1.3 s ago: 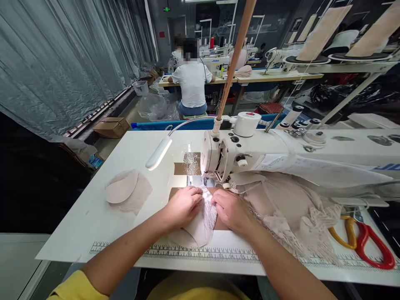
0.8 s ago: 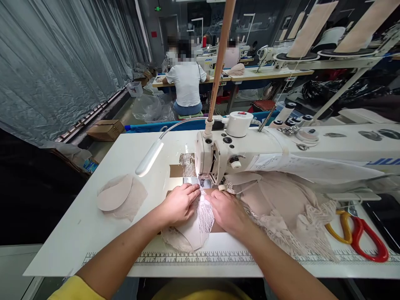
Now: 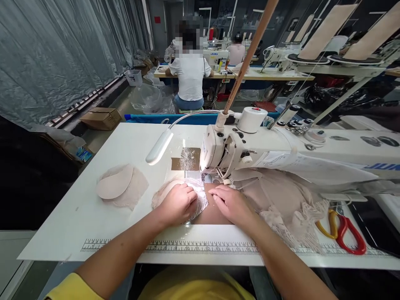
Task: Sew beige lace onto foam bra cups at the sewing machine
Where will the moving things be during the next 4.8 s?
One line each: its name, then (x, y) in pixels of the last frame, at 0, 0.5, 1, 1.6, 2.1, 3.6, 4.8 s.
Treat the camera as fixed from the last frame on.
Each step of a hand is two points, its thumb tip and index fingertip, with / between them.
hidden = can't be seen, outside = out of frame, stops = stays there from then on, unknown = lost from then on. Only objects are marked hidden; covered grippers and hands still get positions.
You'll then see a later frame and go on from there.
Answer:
foam bra cup with beige lace: (180, 198) (180, 198) (179, 198) (180, 198) (179, 198) (178, 174) (184, 194)
left hand: (196, 200)/(193, 206) (196, 205)/(196, 208) (195, 201)/(192, 207) (200, 209)/(204, 207) (199, 202)/(205, 197) (193, 184)/(204, 181) (195, 192)/(202, 187)
right hand: (216, 195)/(208, 194) (219, 221)/(204, 213) (217, 220)/(204, 213) (219, 218)/(205, 212) (222, 214)/(207, 208) (213, 194)/(202, 183) (215, 190)/(205, 184)

